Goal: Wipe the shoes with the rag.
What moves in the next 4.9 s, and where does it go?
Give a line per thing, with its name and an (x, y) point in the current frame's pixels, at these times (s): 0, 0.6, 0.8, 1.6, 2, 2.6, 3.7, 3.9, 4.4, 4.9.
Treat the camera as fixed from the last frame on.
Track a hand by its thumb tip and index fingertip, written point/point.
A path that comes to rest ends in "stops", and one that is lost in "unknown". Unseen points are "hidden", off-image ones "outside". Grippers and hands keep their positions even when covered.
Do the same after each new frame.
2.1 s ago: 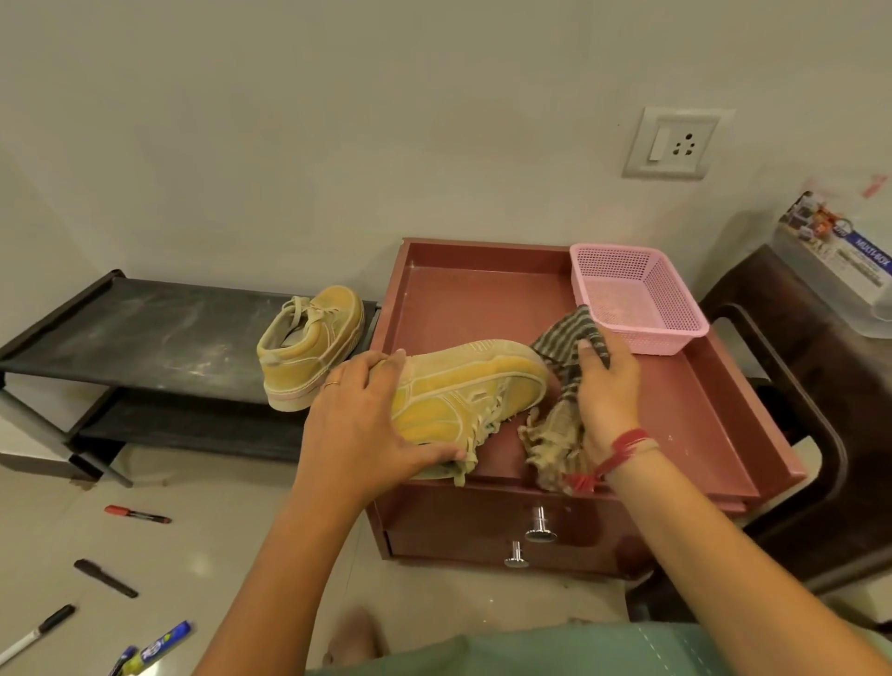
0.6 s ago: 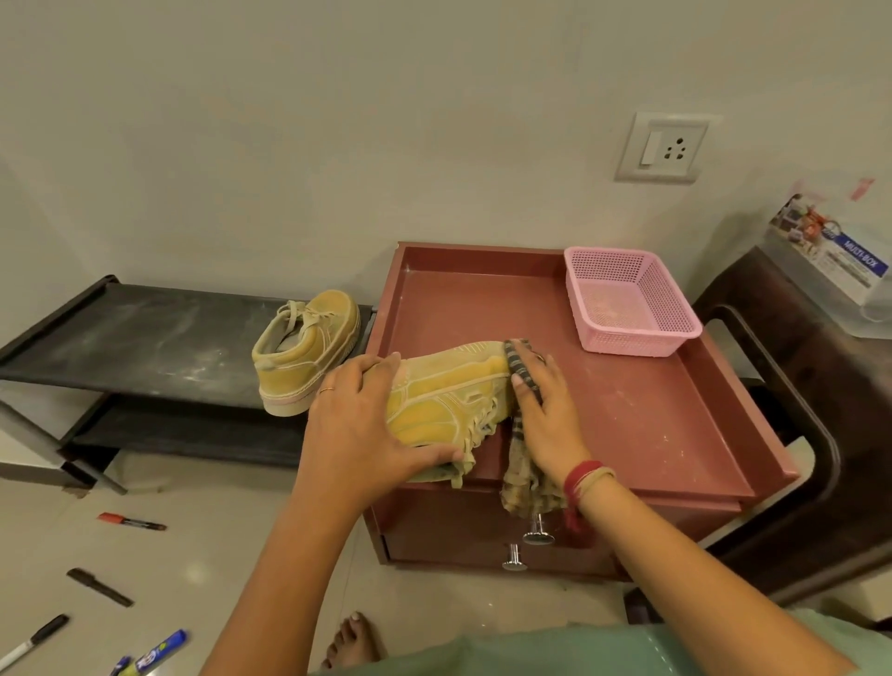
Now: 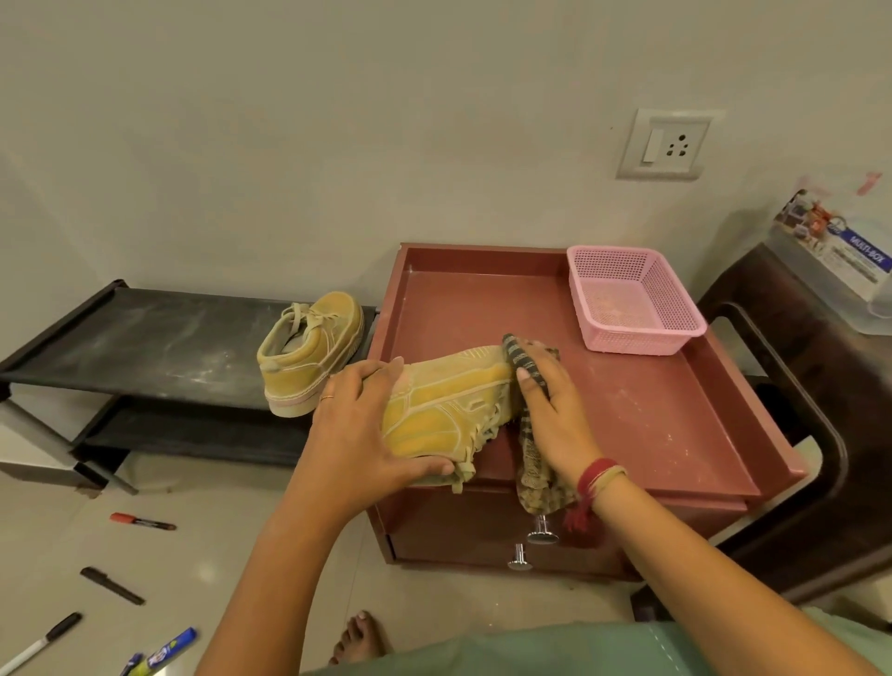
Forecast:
yellow sneaker: (443, 401) (502, 381) (504, 382) (396, 416) (426, 409) (423, 410) (451, 403) (447, 402) (436, 396) (461, 354)
striped rag: (531, 425) (444, 388) (442, 387) (467, 372) (498, 380) (499, 385) (611, 369) (537, 427) (495, 442) (543, 419)
left hand: (455, 470)/(402, 354) (395, 440)/(305, 322) (401, 467)/(338, 323) (413, 466)/(376, 352) (416, 461)/(370, 368) (417, 460)/(367, 356) (412, 457)/(374, 361) (414, 436)/(413, 335) (376, 437)/(388, 415) (463, 368)/(407, 296)
right hand: (519, 365)/(515, 333) (346, 427)/(327, 384) (365, 421)/(354, 372) (414, 408)/(414, 353) (463, 393)/(468, 343) (461, 381)/(467, 331) (637, 320)/(621, 312) (534, 356)/(522, 332) (501, 412)/(489, 371) (565, 377)/(556, 344)

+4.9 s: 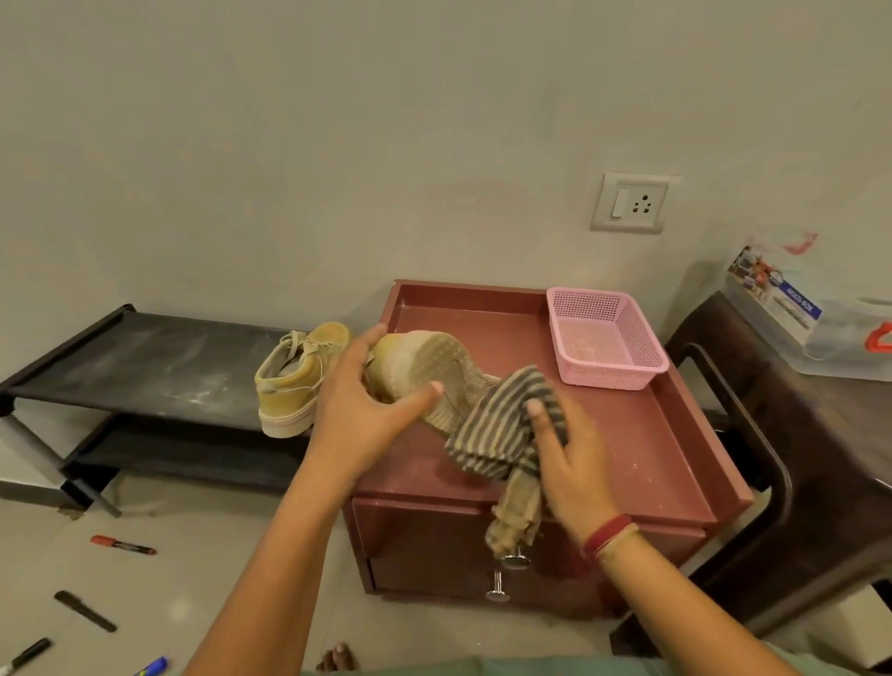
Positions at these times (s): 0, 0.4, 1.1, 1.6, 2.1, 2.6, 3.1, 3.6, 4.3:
yellow sneaker: (439, 379) (448, 379) (405, 389) (412, 390) (400, 392) (398, 394) (409, 398) (387, 402) (399, 406)
striped rag: (509, 439) (561, 367) (452, 414) (466, 413) (466, 414) (458, 419) (490, 428) (450, 423) (460, 440)
left hand: (439, 391)/(395, 327) (466, 436)/(419, 310) (453, 453)/(405, 342) (449, 444)/(400, 347) (427, 437)/(377, 344) (420, 443)/(373, 350) (404, 436)/(351, 345) (402, 436)/(349, 354) (403, 438)/(347, 360)
right hand: (528, 402)/(522, 373) (575, 342)/(573, 301) (448, 417)/(429, 367) (453, 428)/(436, 381) (450, 404)/(440, 369) (444, 405)/(436, 361) (465, 395)/(470, 361) (416, 438)/(410, 388) (434, 430)/(432, 386)

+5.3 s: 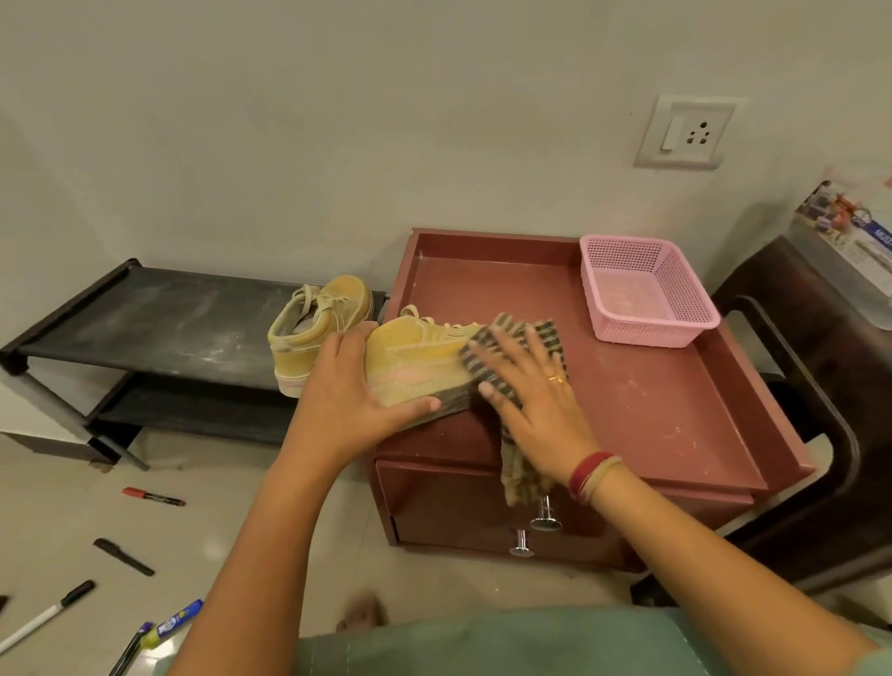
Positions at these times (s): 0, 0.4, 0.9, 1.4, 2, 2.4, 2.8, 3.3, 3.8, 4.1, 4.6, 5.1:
yellow sneaker: (436, 364) (437, 370) (429, 374) (431, 373) (426, 373) (431, 373) (438, 376) (430, 374) (454, 366) (413, 358) (418, 375) (427, 373)
striped rag: (516, 387) (560, 400) (517, 411) (536, 415) (525, 402) (537, 418) (545, 416) (541, 414) (393, 391) (419, 386) (532, 412) (553, 407)
left hand: (438, 403)/(378, 316) (428, 415)/(373, 313) (426, 391)/(364, 310) (425, 398)/(364, 311) (422, 404)/(367, 313) (423, 406)/(373, 314) (423, 411)/(372, 315) (417, 424)/(371, 314) (384, 446)/(345, 318) (373, 442)/(351, 332) (380, 443)/(353, 326) (377, 445)/(358, 327)
right hand: (483, 380)/(472, 336) (559, 325)/(550, 317) (497, 366)/(489, 330) (525, 353)/(512, 337) (497, 380)/(490, 338) (516, 368)/(508, 336) (542, 346)/(519, 349) (539, 349)/(522, 345) (325, 422)/(313, 366) (372, 432)/(364, 370) (520, 343)/(527, 325) (546, 343)/(524, 354)

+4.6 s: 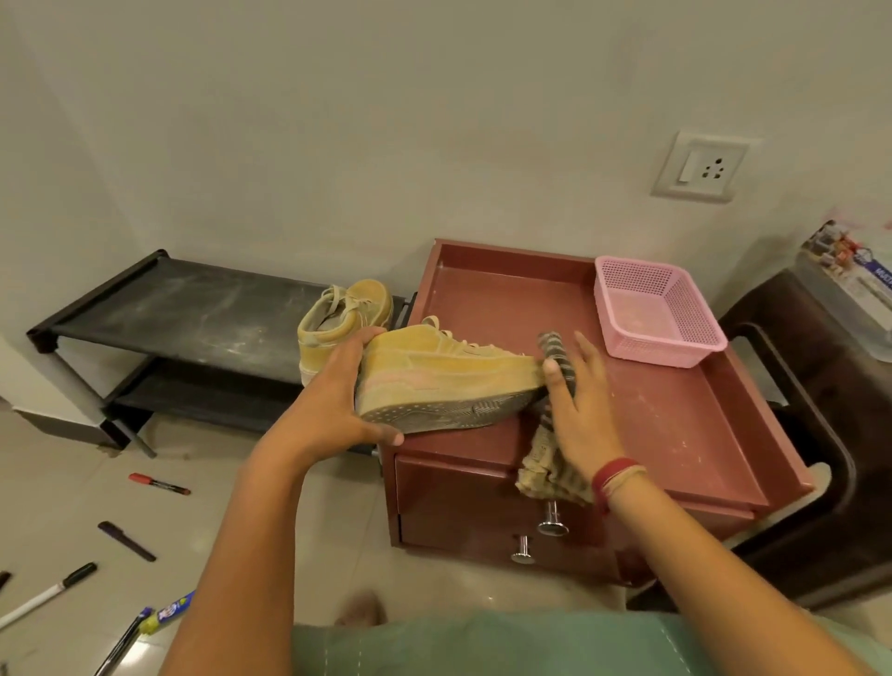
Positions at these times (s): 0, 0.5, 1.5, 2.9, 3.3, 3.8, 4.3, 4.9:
yellow sneaker: (446, 376) (455, 375) (463, 373) (482, 370) (446, 370) (454, 367) (450, 360) (464, 361)
striped rag: (551, 418) (568, 416) (576, 414) (569, 372) (502, 360) (532, 393) (559, 404) (557, 409)
left hand: (407, 438)/(388, 327) (404, 440)/(393, 327) (406, 409)/(409, 315) (481, 426)/(429, 282) (452, 415)/(418, 298) (419, 393)/(391, 317) (423, 350)/(377, 286) (416, 367)/(461, 318)
right hand: (545, 352)/(548, 336) (565, 355)/(542, 365) (579, 357)/(558, 361) (568, 343)/(569, 298) (476, 360)/(472, 317) (524, 335)/(521, 315) (582, 353)/(561, 359) (569, 354)/(548, 367)

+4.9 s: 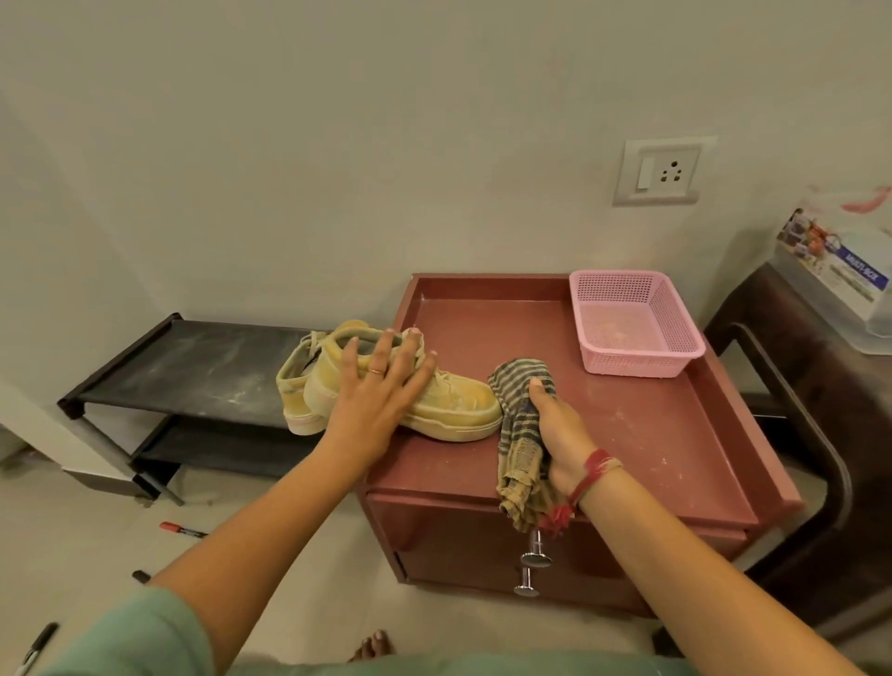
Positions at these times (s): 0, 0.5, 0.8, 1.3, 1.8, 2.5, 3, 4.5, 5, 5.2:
yellow sneaker: (425, 394) (411, 425) (400, 405) (387, 421) (392, 414) (371, 414) (393, 416) (394, 469) (277, 369) (258, 338)
striped rag: (521, 435) (514, 420) (501, 401) (444, 398) (455, 374) (451, 398) (490, 447) (544, 446) (511, 400) (492, 392)
left hand: (379, 404)/(417, 353) (382, 464)/(398, 367) (390, 452)/(370, 364) (385, 459)/(373, 382) (382, 457)/(374, 381) (372, 452)/(368, 381) (381, 459)/(372, 386) (314, 551)/(358, 425) (249, 464)/(228, 347) (253, 406)/(220, 327)
right hand: (527, 378)/(509, 393) (517, 364)/(500, 361) (507, 355)/(485, 356) (427, 419)/(420, 379) (441, 402)/(432, 356) (423, 443)/(412, 396) (486, 372)/(466, 391) (559, 383)/(538, 401) (521, 340)/(501, 346) (501, 337)/(483, 340)

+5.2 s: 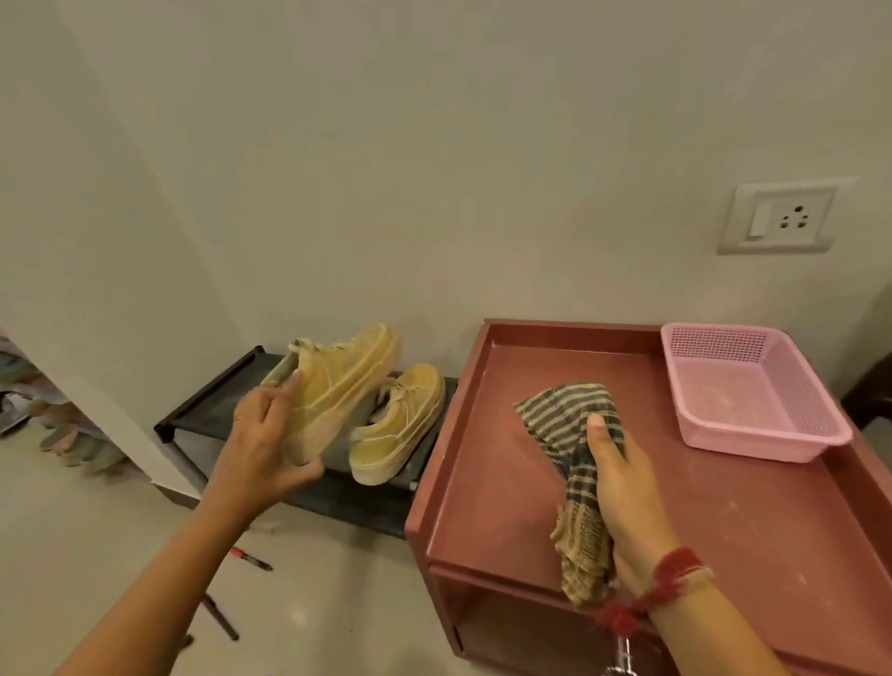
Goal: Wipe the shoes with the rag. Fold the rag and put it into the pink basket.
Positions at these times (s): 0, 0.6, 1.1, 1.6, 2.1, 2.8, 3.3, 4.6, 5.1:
yellow sneaker: (332, 387) (324, 401) (320, 411) stops
striped rag: (578, 474) (538, 475) (613, 486) (589, 469) (574, 512) (573, 545) (590, 566) (597, 498) (626, 514)
left hand: (321, 459)/(297, 375) (316, 461)/(311, 398) (453, 435)/(442, 396) (589, 452)/(594, 465) (530, 441)/(550, 433) (570, 462)/(571, 487) (587, 469)/(588, 459) (549, 438)/(528, 429) (584, 524)/(583, 440)
right hand: (590, 410)/(569, 412) (539, 412)/(521, 421) (598, 439)/(598, 421) (586, 495)/(596, 494) (598, 500)/(609, 468) (589, 489)/(589, 469) (577, 502)/(595, 471) (644, 449)/(665, 460) (654, 511)/(653, 436)

